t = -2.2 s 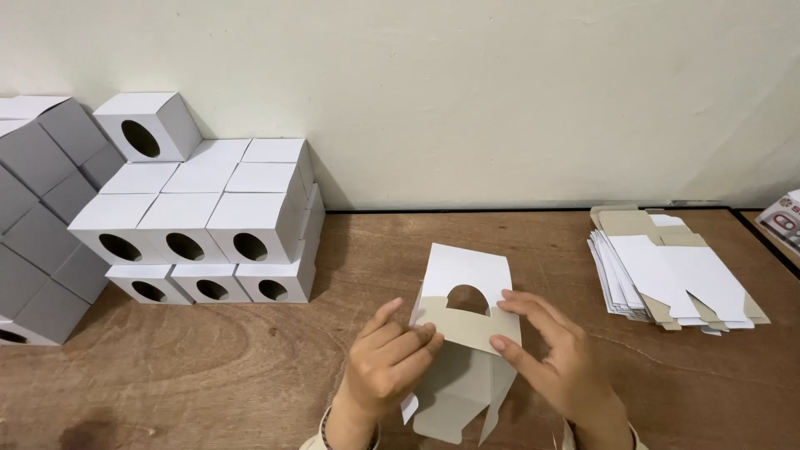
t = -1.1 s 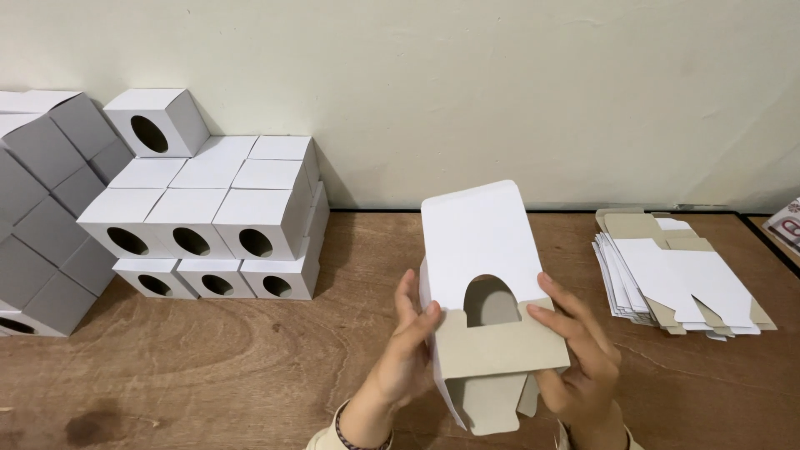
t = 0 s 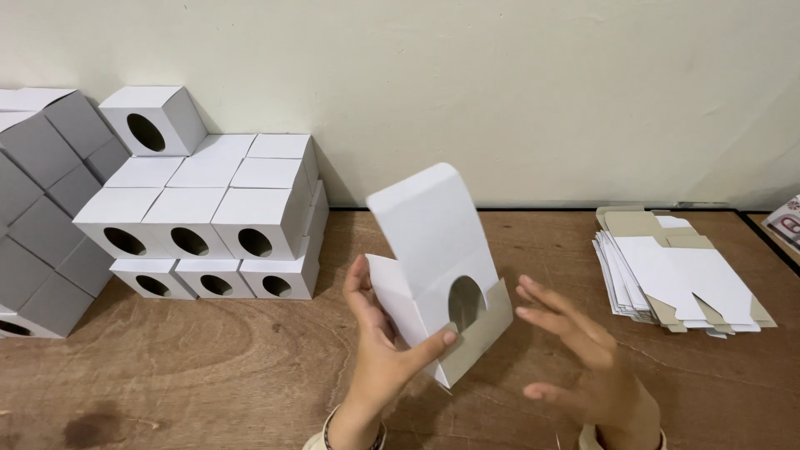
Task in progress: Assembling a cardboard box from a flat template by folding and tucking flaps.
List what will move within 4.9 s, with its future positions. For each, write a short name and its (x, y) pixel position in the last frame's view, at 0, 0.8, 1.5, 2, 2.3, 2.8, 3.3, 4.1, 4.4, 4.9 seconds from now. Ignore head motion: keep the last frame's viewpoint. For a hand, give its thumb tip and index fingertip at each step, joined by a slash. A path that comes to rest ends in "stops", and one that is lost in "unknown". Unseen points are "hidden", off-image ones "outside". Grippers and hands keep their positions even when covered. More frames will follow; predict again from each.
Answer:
white cardboard box with oval window: (440, 306) (476, 316) (481, 335) (500, 344) (499, 342) (500, 341) (502, 335) (515, 339) stops
left hand: (451, 331)/(363, 258) (491, 386)/(404, 276) (484, 385)/(414, 275) (481, 394)/(417, 276) (480, 389)/(415, 275) (480, 382)/(413, 273) (477, 369)/(413, 271) (490, 391)/(433, 275) (489, 383)/(423, 270) (470, 374)/(424, 286)
right hand: (520, 391)/(517, 312) (520, 356)/(544, 282) (503, 398)/(535, 289) (514, 405)/(562, 288) (511, 405)/(559, 292) (514, 404)/(567, 297) (513, 396)/(571, 299) (517, 391)/(533, 360) (511, 389)/(519, 372) (556, 399)/(551, 299)

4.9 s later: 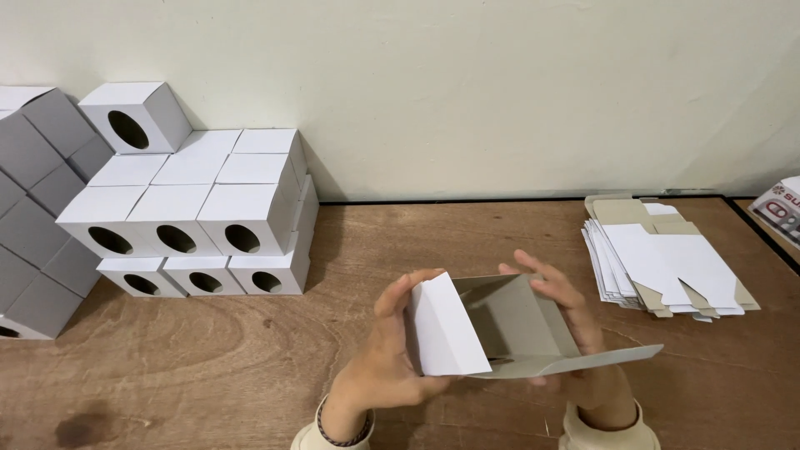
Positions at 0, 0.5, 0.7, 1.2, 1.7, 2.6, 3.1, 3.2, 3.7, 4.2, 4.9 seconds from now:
white cardboard box with oval window: (496, 328) (505, 349) (507, 371) (465, 347) (456, 324) (471, 345) (445, 311) (453, 300) (460, 295) (460, 304) (461, 306)
left hand: (454, 362)/(405, 275) (456, 419)/(438, 293) (439, 406)/(442, 339) (449, 369)/(435, 369) (467, 369)/(485, 358) (440, 377)/(461, 333) (449, 361)/(466, 337) (447, 362)/(468, 349) (464, 345)/(452, 342) stops
right hand: (535, 383)/(531, 286) (569, 344)/(550, 307) (570, 379)/(545, 307) (576, 337)/(658, 270) (508, 364)/(506, 358) (497, 375)/(490, 378) (480, 353)/(472, 334) (484, 353)/(473, 328) (484, 340)/(478, 339) (478, 346)/(482, 346) (475, 350)/(477, 348)

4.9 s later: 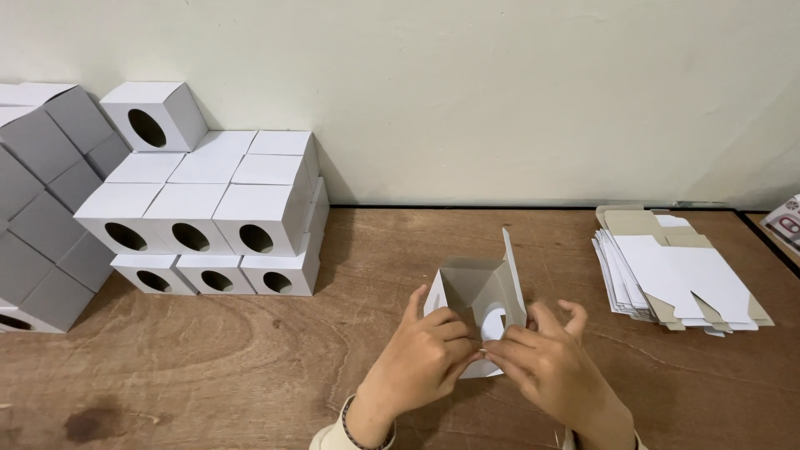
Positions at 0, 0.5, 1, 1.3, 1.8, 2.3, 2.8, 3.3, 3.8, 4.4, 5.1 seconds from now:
white cardboard box with oval window: (475, 312) (478, 315) (477, 315) (476, 304) (470, 287) (478, 283) (476, 342) (472, 320) (469, 314) (473, 323) (468, 327)
left hand: (482, 351)/(467, 355) (485, 351)/(471, 354) (485, 353)/(471, 354) (486, 359)/(467, 359) (474, 343)/(466, 339) (474, 341)/(462, 334) (488, 375)/(467, 378) (495, 364)/(463, 368) (495, 371)/(465, 378) (501, 395)/(477, 372) (491, 379)/(467, 371)
right hand: (489, 357)/(490, 355) (490, 358)/(492, 354) (491, 360)/(490, 353) (492, 356)/(488, 355) (501, 347)/(490, 338) (494, 336)/(488, 335) (500, 364)/(493, 370) (493, 358)/(489, 365) (494, 369)/(491, 366) (496, 371)/(489, 368) (487, 368)/(490, 370)

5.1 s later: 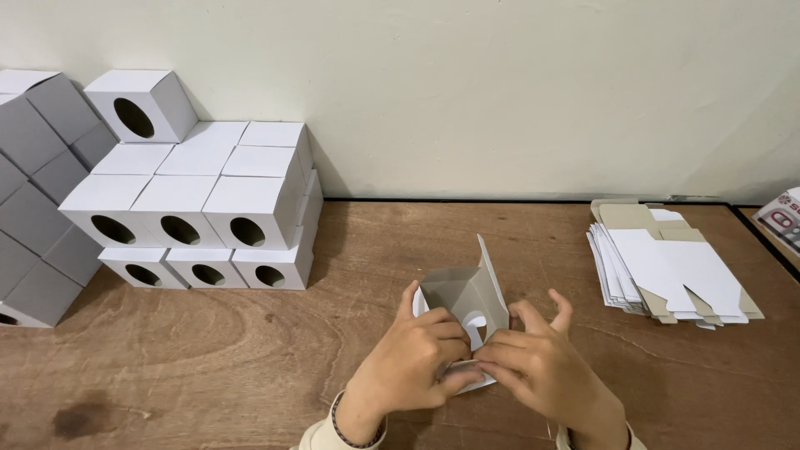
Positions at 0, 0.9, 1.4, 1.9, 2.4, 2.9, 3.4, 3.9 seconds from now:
white cardboard box with oval window: (460, 323) (464, 323) (470, 272) (515, 285) (471, 290) (463, 325) (479, 369) (489, 354)
left hand: (483, 374)/(459, 366) (468, 354)/(446, 358) (477, 338)/(464, 335) (478, 345)/(456, 310) (419, 302)/(430, 268) (460, 330)/(454, 313) (474, 327)/(469, 320) (442, 325)/(450, 331)
right hand: (479, 364)/(482, 365) (488, 356)/(492, 358) (507, 335)/(643, 309) (588, 295)/(583, 290) (535, 279)/(614, 299) (465, 326)/(479, 314) (481, 327)/(469, 296) (481, 316)/(482, 318)

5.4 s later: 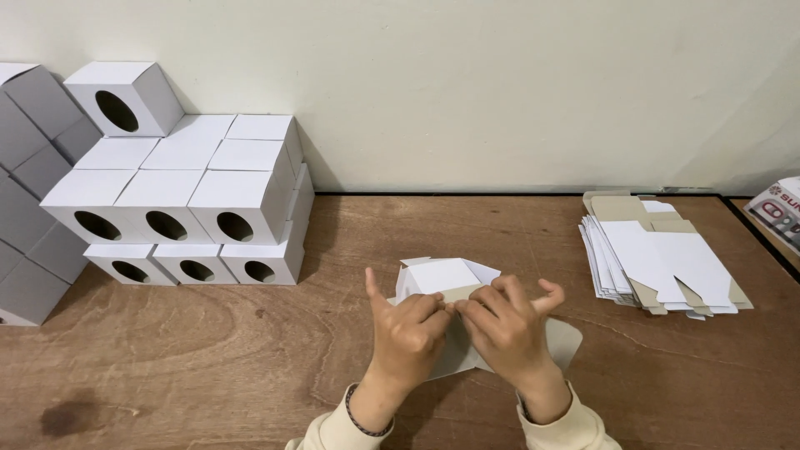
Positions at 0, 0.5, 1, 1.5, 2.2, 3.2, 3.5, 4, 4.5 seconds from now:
white cardboard box with oval window: (452, 310) (437, 281) (446, 265) (438, 290) (424, 313) (430, 315) stops
left hand: (448, 297)/(439, 326) (452, 298)/(443, 328) (492, 337)/(471, 336) (420, 287)/(366, 235) (393, 271)/(377, 251) (406, 275)/(377, 260) stops
right hand: (462, 294)/(462, 313) (498, 280)/(489, 308) (520, 289)/(512, 307) (540, 304)/(508, 321) (464, 323)/(456, 328) (473, 331)/(481, 341) (477, 321)/(480, 325) (486, 304)/(489, 322) (466, 328)/(469, 341)

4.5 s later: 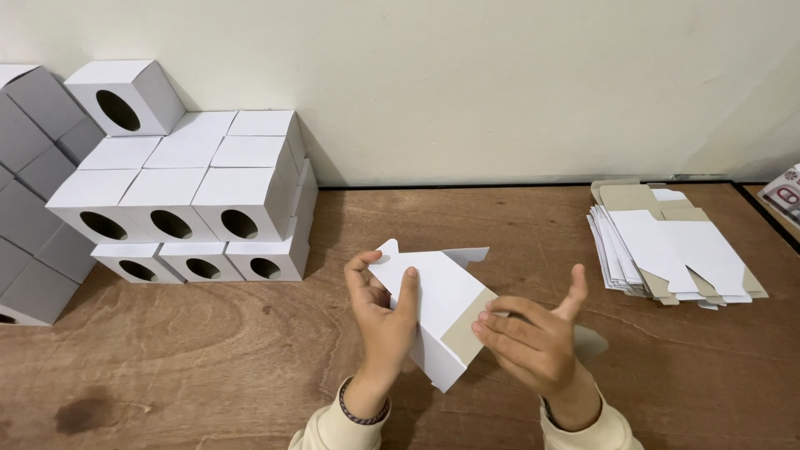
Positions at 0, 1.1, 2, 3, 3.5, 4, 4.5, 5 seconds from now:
white cardboard box with oval window: (440, 310) (467, 301) (468, 311) (469, 287) (465, 277) (457, 287) (462, 279) (468, 275)
left hand: (410, 271)/(382, 261) (381, 285)/(370, 274) (450, 302)/(446, 301) (446, 303)/(450, 308) (440, 287)/(447, 295) (436, 297)/(448, 303) (456, 315)/(454, 327) (443, 312)/(444, 332)
right hand: (472, 325)/(475, 338) (497, 307)/(558, 264) (507, 307)/(488, 288) (484, 298)/(477, 304) (501, 284)/(507, 312) (500, 294)/(510, 323) (498, 311)/(487, 321) (516, 301)/(511, 322)

